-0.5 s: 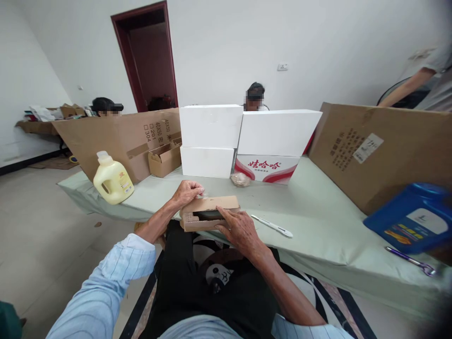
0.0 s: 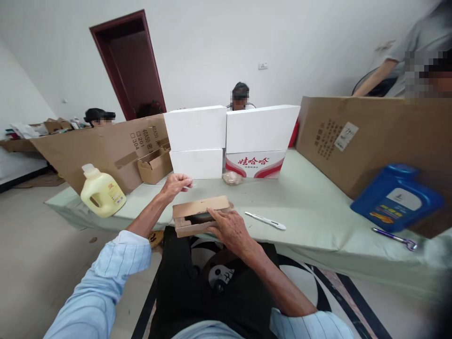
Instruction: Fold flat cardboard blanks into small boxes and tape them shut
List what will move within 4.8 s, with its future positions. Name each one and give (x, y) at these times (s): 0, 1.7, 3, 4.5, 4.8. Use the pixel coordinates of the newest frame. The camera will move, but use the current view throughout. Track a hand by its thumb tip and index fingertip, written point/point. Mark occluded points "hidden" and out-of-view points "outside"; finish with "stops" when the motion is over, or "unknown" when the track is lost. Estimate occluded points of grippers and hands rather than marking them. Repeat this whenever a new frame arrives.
small brown cardboard box: (201, 216) (205, 219) (201, 207) (209, 198) (209, 198)
left hand: (195, 180)/(190, 184) (238, 174)/(242, 170) (186, 231)/(193, 192) (187, 189)/(174, 179) (187, 184)/(176, 180)
right hand: (210, 227)/(206, 210) (210, 231)/(208, 217) (219, 227)/(213, 218) (229, 204)/(230, 202) (231, 208)/(234, 212)

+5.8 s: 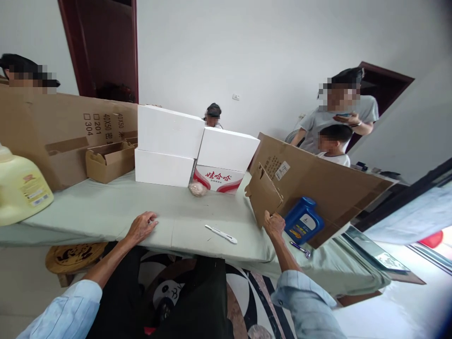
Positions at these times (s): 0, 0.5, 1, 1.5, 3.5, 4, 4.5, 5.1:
small brown cardboard box: (263, 195) (255, 180) (249, 180) (250, 180) (246, 182) stops
small brown cardboard box: (111, 163) (111, 163) (111, 163) (111, 163) (111, 163) (106, 162) (125, 183) (174, 219)
left hand: (156, 222)/(156, 221) (160, 224)/(159, 224) (160, 223)/(160, 224) (160, 223)/(159, 223) (151, 217)/(152, 213) (101, 166)/(97, 158) (107, 191)/(107, 195) (145, 220)/(147, 224)
right hand: (267, 211)/(265, 215) (258, 194)/(257, 196) (249, 195)/(253, 193) (252, 198)/(254, 194) unknown

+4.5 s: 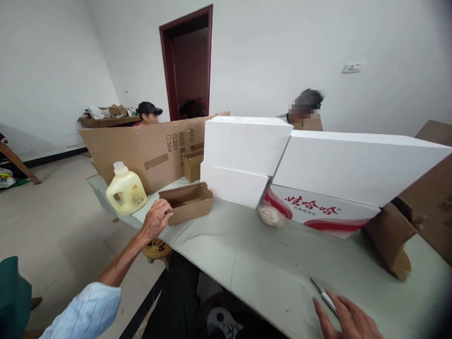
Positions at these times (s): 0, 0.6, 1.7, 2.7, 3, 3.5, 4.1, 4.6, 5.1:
small brown cardboard box: (186, 202) (231, 265) (234, 249) (234, 244) (236, 245) stops
white utility knife: (327, 299) (327, 299) (326, 303) (261, 254) (251, 246) (248, 245) (248, 241) (263, 246) (302, 287)
left hand: (171, 211)/(171, 215) (196, 264)/(198, 271) (197, 271)/(205, 222) (196, 262)/(200, 238) (201, 268)/(201, 239) (201, 266)/(201, 241) (203, 267)/(202, 242) (204, 269)/(206, 243) (202, 268)/(207, 239)
right hand: (317, 307)/(321, 285) (247, 301)/(257, 258) (320, 298)/(325, 296) (270, 257)/(270, 261) (262, 247)/(263, 254) (260, 246)/(261, 252) (254, 236)/(270, 250) (267, 241)/(283, 256) (305, 284)/(308, 292)

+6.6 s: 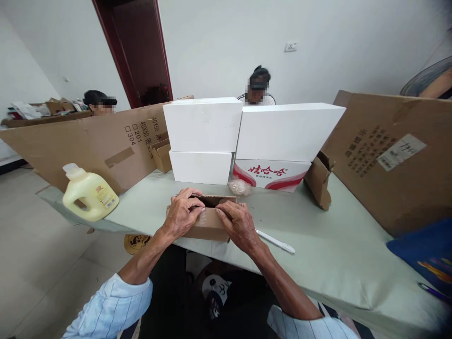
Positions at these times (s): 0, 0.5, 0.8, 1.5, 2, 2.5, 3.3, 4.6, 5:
small brown cardboard box: (207, 217) (206, 216) (204, 216) (202, 218) (198, 220) (198, 228) (198, 233) (201, 232) (204, 229)
strip of clear tape: (203, 216) (200, 213) (198, 214) (195, 232) (199, 258) (183, 223) (191, 217) (195, 224) (199, 223)
left hand: (202, 205)/(205, 210) (198, 208)/(200, 214) (198, 212)/(197, 218) (198, 233)/(196, 241) (203, 258)/(201, 270) (184, 223)/(179, 227) (192, 214)/(189, 218) (197, 219)/(200, 220) (189, 237)/(199, 233)
right hand: (218, 209)/(215, 214) (216, 207)/(215, 195) (214, 210)/(211, 191) (214, 221)/(210, 207) (214, 223)/(210, 210) (215, 236)/(209, 225) (213, 246)/(207, 235) (212, 245)/(206, 232) (213, 243)/(207, 230)

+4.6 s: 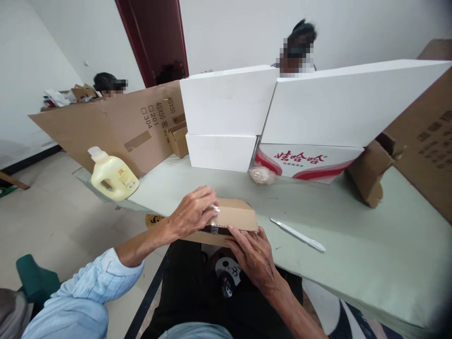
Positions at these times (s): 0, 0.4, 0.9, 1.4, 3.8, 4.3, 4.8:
small brown cardboard box: (220, 222) (224, 220) (224, 220) (223, 221) hidden (222, 214) (216, 213)
left hand: (216, 209)/(219, 210) (207, 226)/(218, 224) (215, 225)/(216, 225) (215, 214)/(215, 223) (257, 189)/(267, 183) (262, 176)/(265, 180) (190, 212)/(203, 208)

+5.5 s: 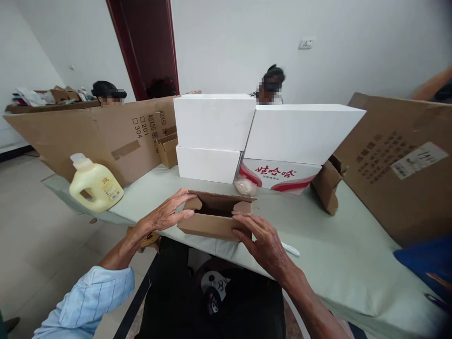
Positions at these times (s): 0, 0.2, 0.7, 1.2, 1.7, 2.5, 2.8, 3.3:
small brown cardboard box: (215, 216) (216, 216) (217, 221) (221, 219) (219, 219) (225, 214) (215, 214) (230, 217)
left hand: (193, 209)/(200, 197) (193, 208)/(201, 199) (195, 234)/(204, 211) (183, 243)/(197, 203) (187, 241)/(189, 205) (196, 219)/(179, 191) (196, 205)/(172, 186) (205, 192)/(187, 172)
right hand: (236, 227)/(232, 218) (238, 234)/(233, 233) (239, 242)/(236, 246) (245, 244)/(242, 247) (243, 240)/(240, 228) (256, 225)/(270, 206) (253, 225)/(253, 226) (267, 246)/(275, 260)

